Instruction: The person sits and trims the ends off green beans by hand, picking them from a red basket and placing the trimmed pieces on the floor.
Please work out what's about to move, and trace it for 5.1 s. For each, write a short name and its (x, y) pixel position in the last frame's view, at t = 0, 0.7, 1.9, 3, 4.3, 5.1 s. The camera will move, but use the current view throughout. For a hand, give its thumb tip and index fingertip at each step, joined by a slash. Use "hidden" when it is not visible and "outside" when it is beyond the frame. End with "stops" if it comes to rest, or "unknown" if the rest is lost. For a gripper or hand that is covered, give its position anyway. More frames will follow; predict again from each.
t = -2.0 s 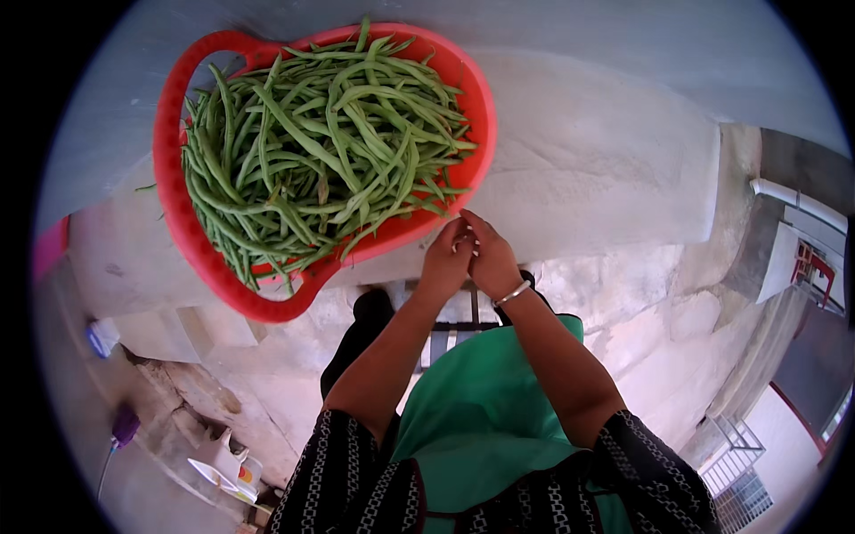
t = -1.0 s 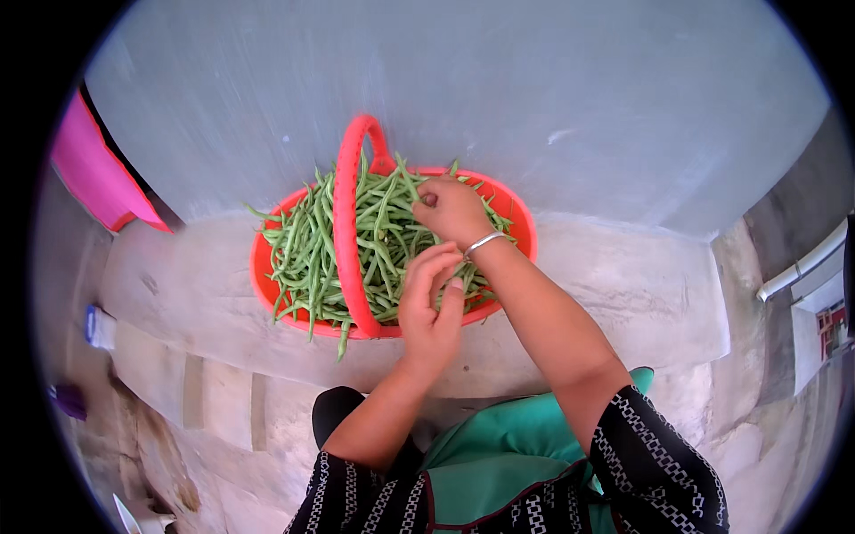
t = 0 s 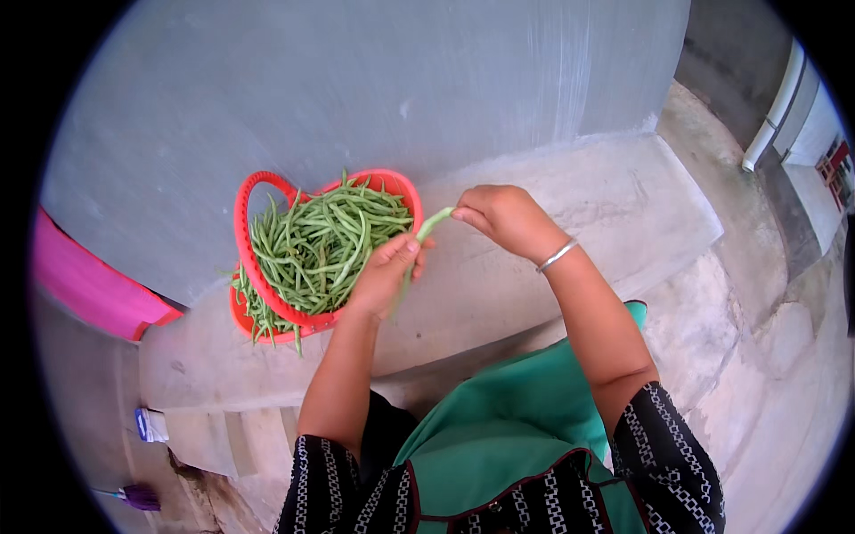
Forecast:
green bean: (422, 234) (457, 243) (462, 243) (440, 238) stops
left hand: (415, 243)/(432, 247) (464, 246)/(470, 250) (469, 247)/(471, 251) (416, 305)/(422, 300) (429, 301)/(426, 288) (445, 301)/(443, 297)
right hand: (462, 214)/(469, 213) (481, 251)/(475, 259) (467, 241)/(462, 244) (398, 266)/(405, 263) (469, 292)/(471, 290) (447, 292)/(451, 292)

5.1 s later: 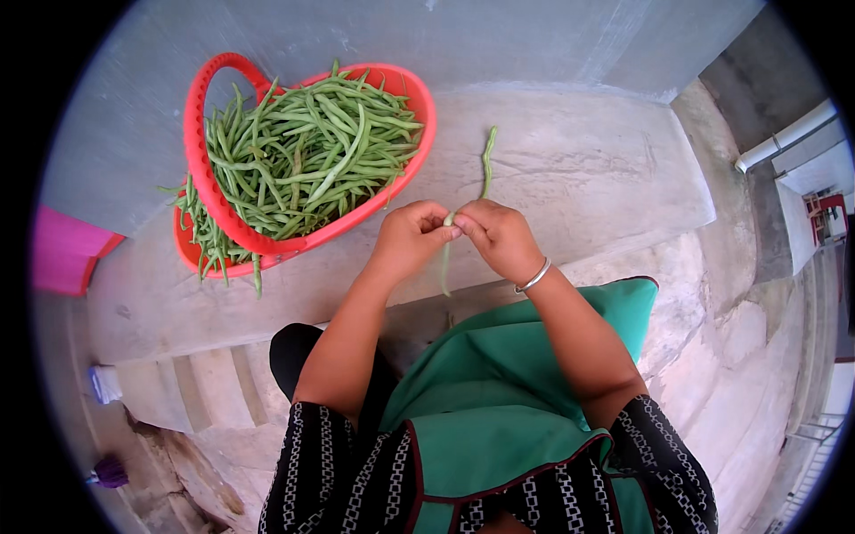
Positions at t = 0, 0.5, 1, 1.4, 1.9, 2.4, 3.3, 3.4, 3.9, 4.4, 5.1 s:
green bean: (446, 247) (389, 202) (293, 136) (282, 150) (534, 172) hidden hidden hidden (573, 190) stops
green bean: (349, 155) (349, 155) (353, 117) (336, 114) (482, 122) (485, 108) stops
curved green bean: hidden hidden hidden hidden hidden hidden (411, 110) (423, 116) (510, 134) (499, 123) (499, 123)
left hand: (453, 230)/(450, 225) (376, 175)/(373, 172) (351, 139)/(341, 133) (326, 100)/(333, 112) (481, 109)/(485, 120) (421, 121)/(411, 108) (395, 165)/(383, 145) (407, 167)/(397, 147) (515, 174)/(519, 174) (484, 141)/(472, 140) (315, 116)/(290, 103)
right hand: (463, 220)/(465, 221) (462, 217)/(455, 225) (364, 113)/(370, 112) (428, 136)/(412, 148) (541, 135)/(531, 143) (506, 139)/(496, 136) (492, 121)/(471, 137) (496, 124)/(477, 141) (561, 106)/(546, 113) (569, 118)/(559, 119) (479, 130)/(466, 134)

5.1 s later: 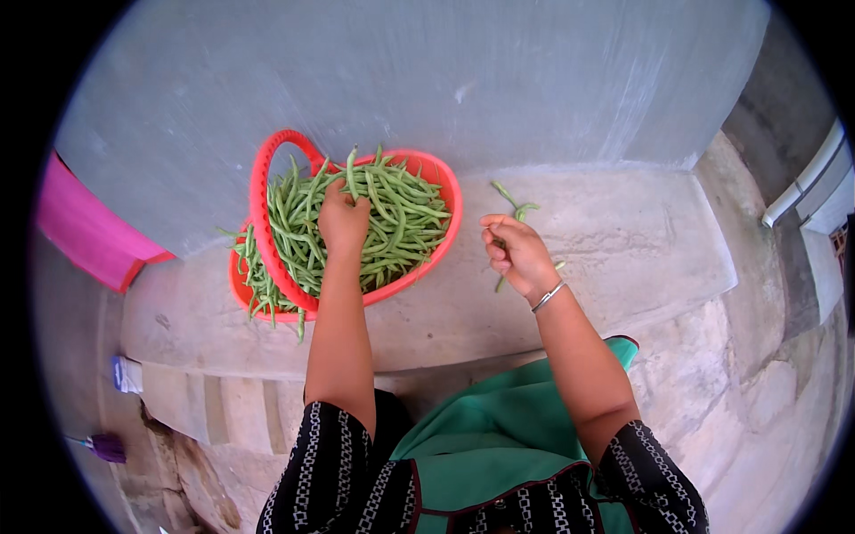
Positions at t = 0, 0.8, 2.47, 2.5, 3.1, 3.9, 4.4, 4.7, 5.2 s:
green bean: (350, 176) (481, 263) hidden hidden hidden hidden hidden hidden hidden
green bean: hidden hidden (432, 199) (448, 213) (460, 245) (476, 233) (513, 230) (525, 235) (525, 235)
left hand: (362, 197)/(341, 181) (480, 275)/(484, 266) (410, 217)/(417, 192) (427, 231)/(436, 206) (458, 230)/(460, 208) (472, 222)/(470, 201) (511, 224)/(511, 225) (472, 220)/(468, 206) (376, 201)/(359, 198)
right hand: (496, 222)/(485, 225) (515, 229)/(524, 241) (510, 220)/(504, 238) (508, 220)/(504, 238) (547, 223)/(538, 241) (524, 248)/(527, 273) (628, 217)/(617, 222) (567, 218)/(558, 233) (484, 237)/(480, 254)

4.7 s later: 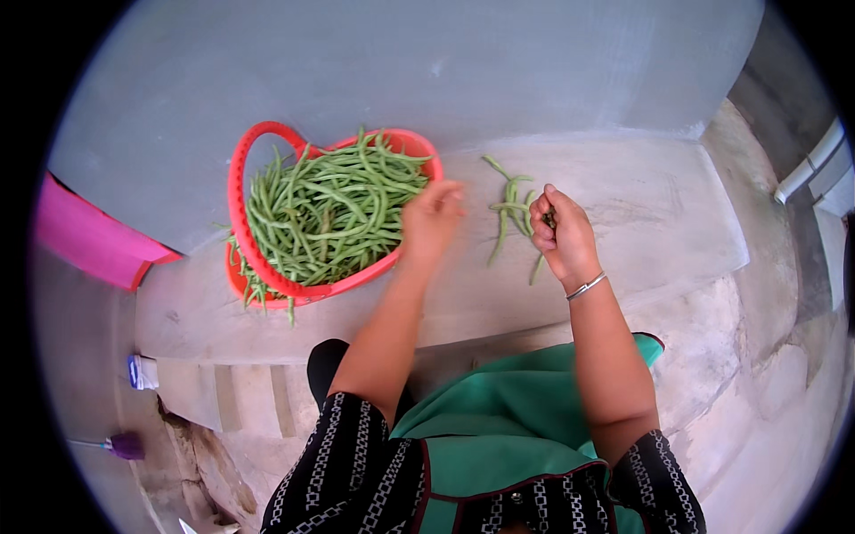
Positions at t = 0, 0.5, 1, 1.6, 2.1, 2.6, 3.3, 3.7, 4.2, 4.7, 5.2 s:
green bean: hidden (324, 171) (467, 228) (537, 177) stops
green bean: hidden hidden hidden hidden (412, 148) (489, 221) (463, 205) (477, 195) (494, 183) stops
green bean: hidden hidden hidden hidden hidden hidden hidden hidden (304, 166) (471, 188) (453, 206)
left hand: (453, 195)/(450, 181) (351, 184)/(335, 182) (437, 270)/(435, 251) (489, 228)/(486, 213) (404, 152)/(406, 137) (487, 235)/(488, 223) (430, 185)/(442, 185) (454, 163)/(444, 149) (315, 184)/(313, 172) (463, 196)/(470, 177) (456, 190)/(465, 194)
right hand: (551, 188)/(542, 205) (463, 212)/(459, 230) (533, 169)/(505, 181) (574, 179)/(561, 183) (535, 179)/(520, 193) (537, 181)/(532, 203) (515, 188)/(517, 206) (542, 189)/(536, 201) (475, 206)/(473, 226) (536, 183)/(521, 208) (587, 173)/(570, 189)

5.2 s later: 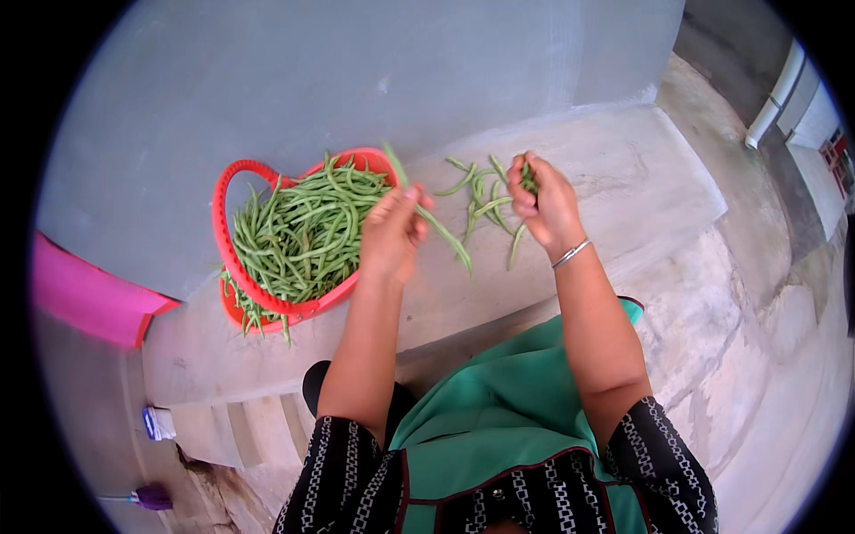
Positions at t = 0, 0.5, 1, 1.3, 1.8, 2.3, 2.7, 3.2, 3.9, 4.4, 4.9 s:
green bean: (421, 210) (383, 188) (434, 217) stops
green bean: hidden hidden hidden hidden (332, 181) (357, 203) (413, 207) hidden hidden hidden hidden
small bunch of green beans: hidden hidden hidden hidden hidden hidden hidden hidden (326, 191) (335, 156) (441, 250)
left hand: (410, 190)/(420, 192) (369, 171)/(377, 169) (431, 205)/(429, 196) (393, 226)/(394, 213) (364, 207)/(345, 185) (364, 213)/(363, 198) (405, 225)/(422, 219) (382, 188)/(382, 177) (340, 202)/(346, 192) (337, 173)/(345, 164) (445, 246)/(459, 238)
right hand: (530, 152)/(517, 169) (453, 215)/(455, 236) (457, 316)/(454, 317) (447, 352)/(442, 344) (430, 288)/(425, 283) (413, 240)/(411, 229) (412, 281)/(412, 275) (481, 185)/(473, 187) (460, 199)/(452, 201) (481, 187)/(468, 197) (498, 168)/(477, 176)

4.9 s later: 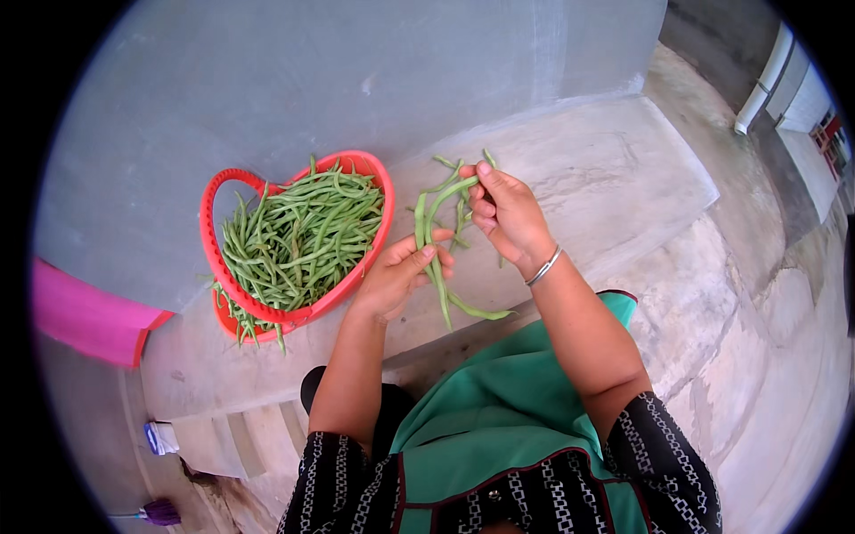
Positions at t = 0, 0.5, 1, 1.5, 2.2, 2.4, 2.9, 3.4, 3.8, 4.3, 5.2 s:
small bunch of green beans: (429, 251) (438, 266) (445, 252) (439, 234) (348, 184) (359, 182) (464, 186) stops
green bean: hidden hidden hidden hidden hidden hidden hidden (309, 180) (402, 192) (438, 209) (402, 196)
left hand: (433, 247)/(447, 237) (441, 263)/(455, 266) (448, 249)/(457, 249) (440, 238)/(446, 241) (347, 172)/(360, 172) (358, 169)/(372, 169) (427, 157)/(418, 161) (307, 195)/(298, 191) (387, 205)/(382, 188) (435, 194)/(438, 193) (392, 186)/(397, 190)
right hand: (482, 165)/(462, 174) (465, 181)/(472, 183) (480, 158)/(466, 175) (515, 152)/(518, 162) (441, 208)/(456, 248) (436, 225)/(457, 250) (503, 162)/(496, 173) (435, 191)/(427, 200) (447, 169)/(444, 200) (522, 150)/(514, 177) (529, 165)/(511, 178)

